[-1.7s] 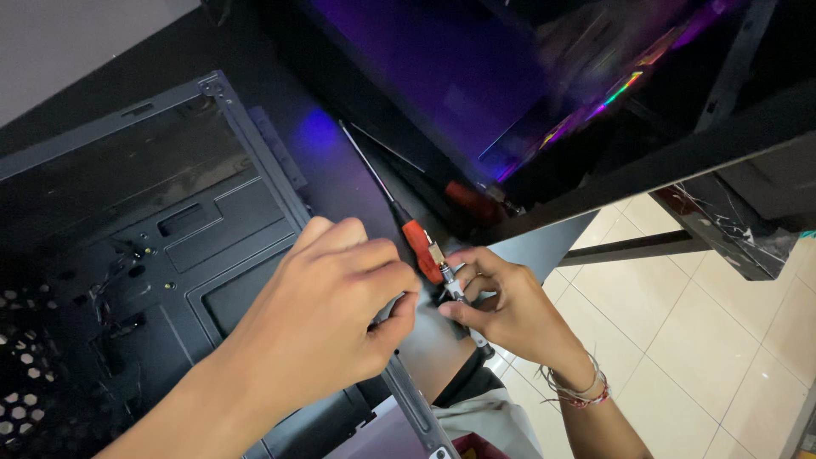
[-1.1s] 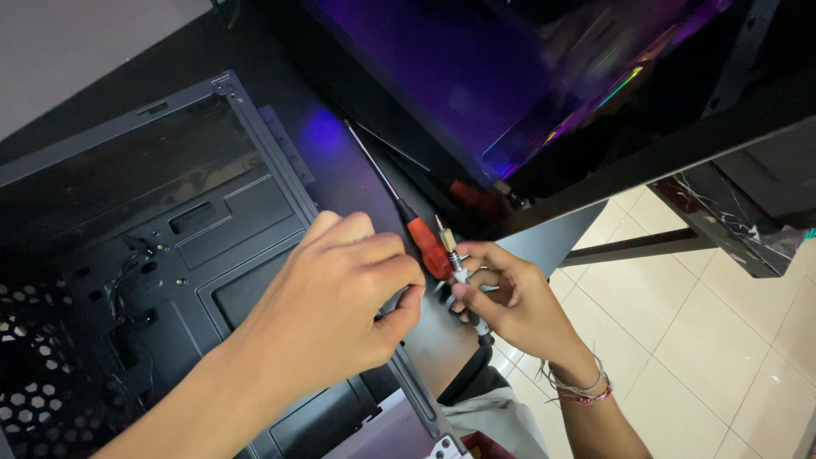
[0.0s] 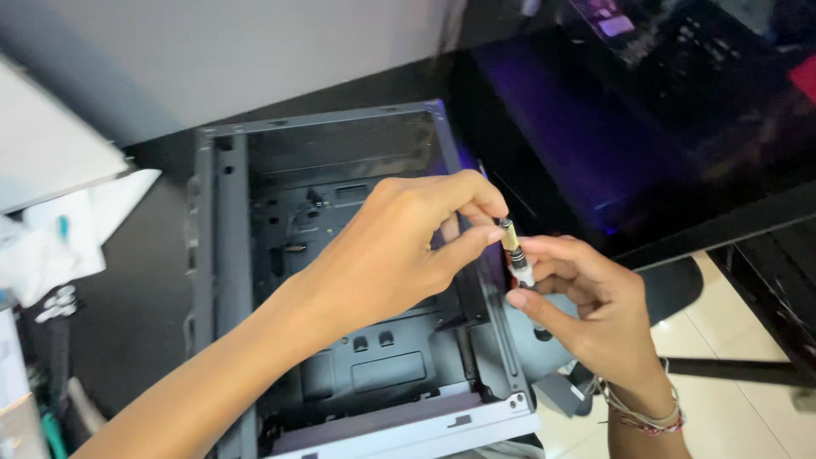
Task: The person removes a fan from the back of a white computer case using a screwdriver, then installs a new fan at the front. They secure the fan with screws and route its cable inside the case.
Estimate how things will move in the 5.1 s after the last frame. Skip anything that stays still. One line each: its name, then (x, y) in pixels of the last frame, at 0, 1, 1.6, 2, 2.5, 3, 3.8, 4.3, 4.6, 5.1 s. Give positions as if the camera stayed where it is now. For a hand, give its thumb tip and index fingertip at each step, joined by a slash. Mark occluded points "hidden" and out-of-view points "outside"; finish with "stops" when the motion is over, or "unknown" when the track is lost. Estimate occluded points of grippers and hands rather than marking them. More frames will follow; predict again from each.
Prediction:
black and white precision screwdriver: (519, 261) (488, 246) hidden hidden hidden hidden hidden hidden hidden hidden
green and black screwdriver: hidden hidden (90, 325) (90, 325) (90, 325) (90, 325) (14, 383) (416, 266) (392, 290) (352, 304)
left hand: (493, 231)/(493, 229) (494, 197)/(507, 193) (483, 201)/(488, 192) (361, 257)/(335, 291) outside (104, 365)/(59, 349) (27, 430)/outside (166, 358)/(148, 320) (189, 330)/(199, 295) (223, 334)/(186, 308)
right hand: (512, 298)/(521, 245) (488, 261)/(496, 248) (503, 228)/(507, 209) (387, 243)/(409, 285) (109, 379)/(109, 372) (93, 304)/(90, 295) outside (411, 293)/(349, 251) (375, 319)/(352, 312) (355, 327)/(346, 315)

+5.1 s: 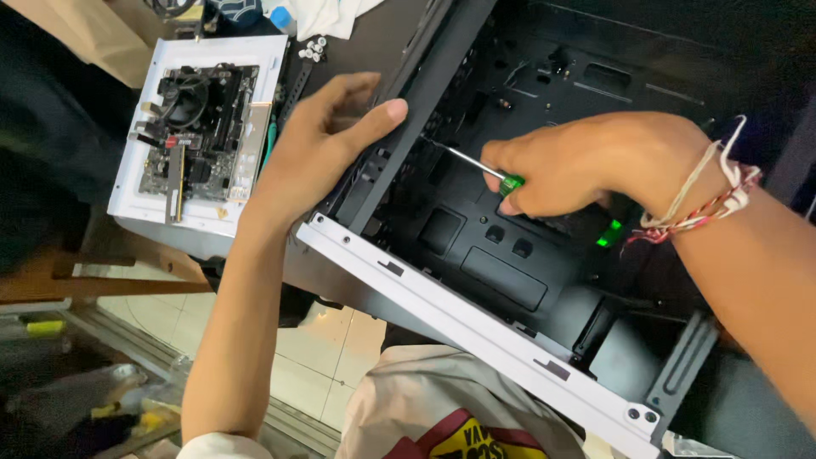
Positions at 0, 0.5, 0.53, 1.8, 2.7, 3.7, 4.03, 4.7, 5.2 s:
green and black screwdriver: (520, 189) (521, 179) (522, 177) (498, 155) (510, 138) (507, 135) (500, 146) (503, 136) (507, 142)
white and black computer case: (567, 191) (563, 194) (560, 193) (544, 193) (546, 185) (564, 164) (566, 174) (557, 177) (553, 185)
left hand: (398, 107)/(385, 80) (381, 161)/(380, 70) (380, 160)/(379, 68) (368, 104)/(384, 67) (379, 97)/(388, 85) (378, 86)/(387, 92) (390, 93)/(389, 104) (396, 159)/(387, 115) (392, 165)/(391, 124)
right hand: (509, 208)/(507, 195) (501, 203)/(504, 204) (501, 202)/(506, 203) (475, 175)/(484, 179) (484, 147)/(466, 146) (484, 136)/(460, 136) (474, 151)/(472, 148) (477, 170)/(489, 156) (480, 163)/(496, 157)

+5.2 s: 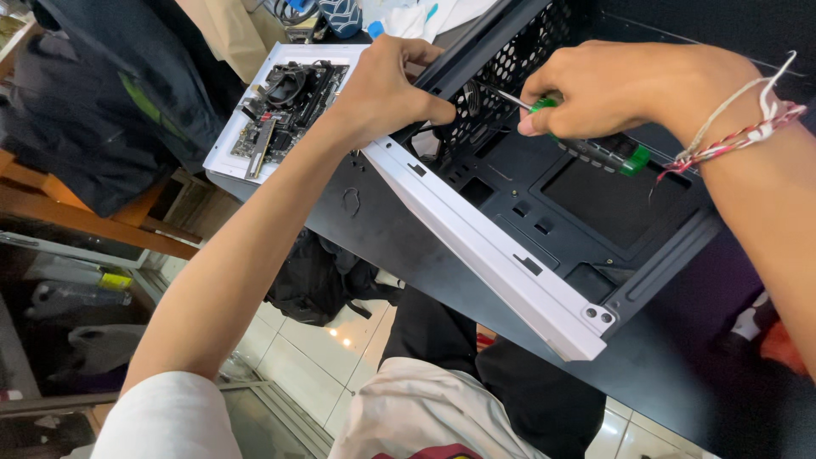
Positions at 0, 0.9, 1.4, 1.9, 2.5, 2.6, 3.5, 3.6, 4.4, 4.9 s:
green and black screwdriver: (555, 120) (572, 126) (597, 104) (577, 44) (565, 48) (565, 48) (557, 49) (559, 60) (561, 83) (558, 85)
white and black computer case: (593, 159) (598, 159) (588, 137) (572, 122) (551, 116) (554, 119) (562, 122) (565, 122) (581, 114) (599, 109)
black case fan with white blades: (428, 140) (429, 142) (424, 129) (416, 114) (411, 109) (412, 110) (410, 114) (410, 114) (410, 119) hidden
left hand: (446, 117)/(453, 87) (449, 122)/(462, 87) (427, 95)/(442, 58) (413, 89)/(441, 63) (412, 88)/(433, 74) (412, 88)/(439, 73) (412, 88)/(438, 72) (413, 89)/(441, 70) (421, 92)/(435, 53) (433, 102)/(431, 47)
right hand: (525, 127)/(542, 131) (544, 133)/(550, 128) (560, 111)/(588, 119) (531, 69)/(559, 65) (525, 63)/(554, 69) (525, 60)/(555, 68) (516, 59)/(552, 63) (515, 73)/(550, 71) (532, 100)/(552, 99) (528, 97)/(548, 102)

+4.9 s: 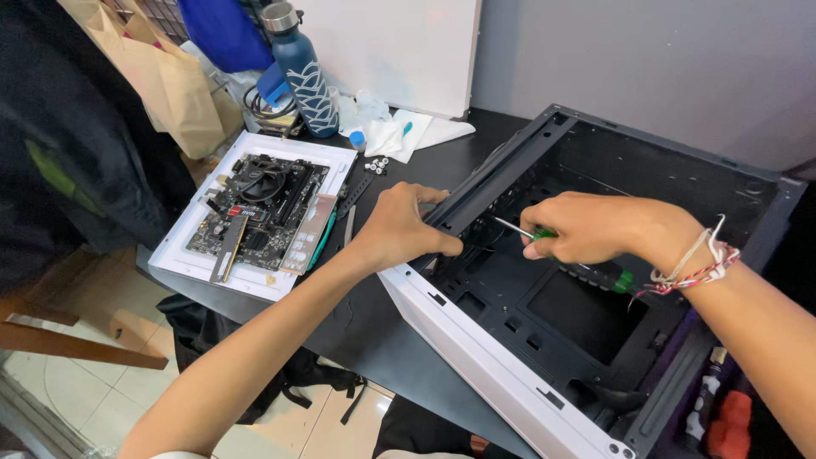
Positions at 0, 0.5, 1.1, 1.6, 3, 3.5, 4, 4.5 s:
green and black screwdriver: (551, 242) (545, 249) (542, 251) (544, 250) (547, 242) (540, 258) stops
white and black computer case: (599, 280) (581, 274) stops
left hand: (461, 255)/(443, 197) (468, 250)/(442, 198) (469, 241)/(447, 204) (457, 247)/(446, 205) (462, 248)/(447, 207) (461, 252)/(443, 215) (461, 251)/(444, 213) (459, 250)/(449, 207)
right hand: (530, 251)/(539, 250) (529, 249)/(533, 245) (506, 271)/(542, 282) (535, 255)/(553, 250) (550, 244)/(542, 259) (535, 257)/(538, 292) (538, 275)/(564, 251) (549, 253)/(546, 231)

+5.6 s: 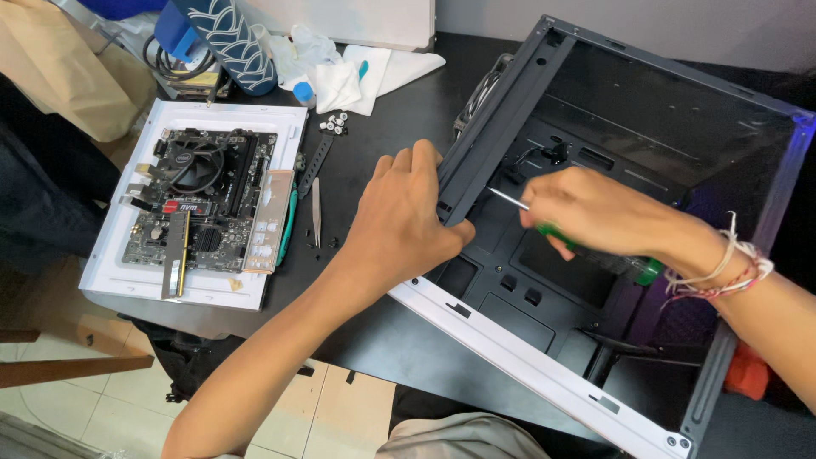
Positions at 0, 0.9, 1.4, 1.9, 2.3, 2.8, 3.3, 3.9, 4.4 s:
green and black screwdriver: (558, 227) (558, 228) (556, 235) (549, 255) (562, 268) (570, 280) (568, 282) (564, 276) (519, 241)
left hand: (462, 228)/(433, 181) (467, 227)/(435, 177) (465, 226)/(432, 185) (493, 217)/(447, 176) (472, 151)/(452, 176) (494, 205)/(484, 144) (499, 228)/(529, 228) (552, 233)/(587, 238) (488, 248)/(487, 262)
right hand: (532, 206)/(534, 240) (519, 215)/(526, 249) (489, 219)/(519, 213) (491, 237)/(524, 253) (513, 258)/(519, 255) (525, 274)/(544, 285) (539, 292)/(549, 299) (537, 276)/(544, 292) (509, 249)/(495, 264)

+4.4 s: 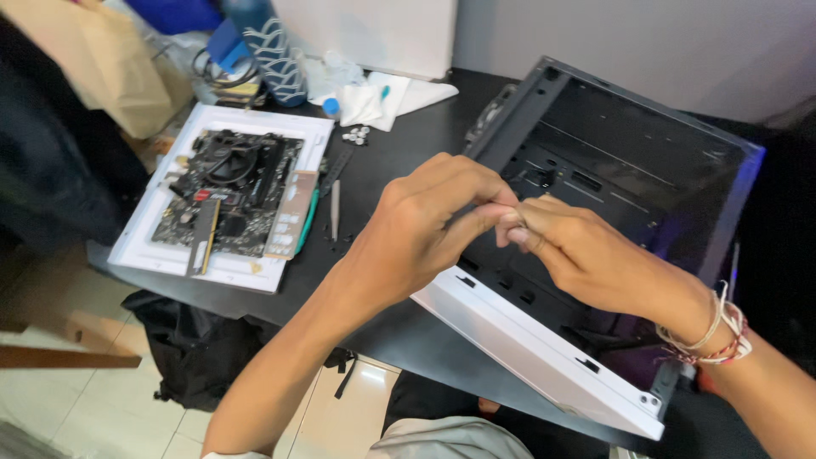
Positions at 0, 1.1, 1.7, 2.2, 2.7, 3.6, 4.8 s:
green and black screwdriver: (525, 228) (389, 201) (370, 209) (512, 191) (570, 223) (446, 127) (401, 102)
black case fan with white blades: hidden (418, 232) (418, 232) hidden hidden (419, 195) (412, 172)
left hand: (508, 204)/(506, 219) (323, 248)/(325, 244) (336, 241)/(326, 226) (427, 193)/(424, 192) (479, 164)/(494, 145) (403, 199)/(403, 183) (430, 233)/(440, 222)
right hand: (517, 233)/(503, 249) (351, 217)/(366, 222) (347, 207)/(373, 216) (487, 214)/(545, 208) (526, 209)/(572, 248) (445, 169)/(449, 157) (386, 137)/(426, 110)

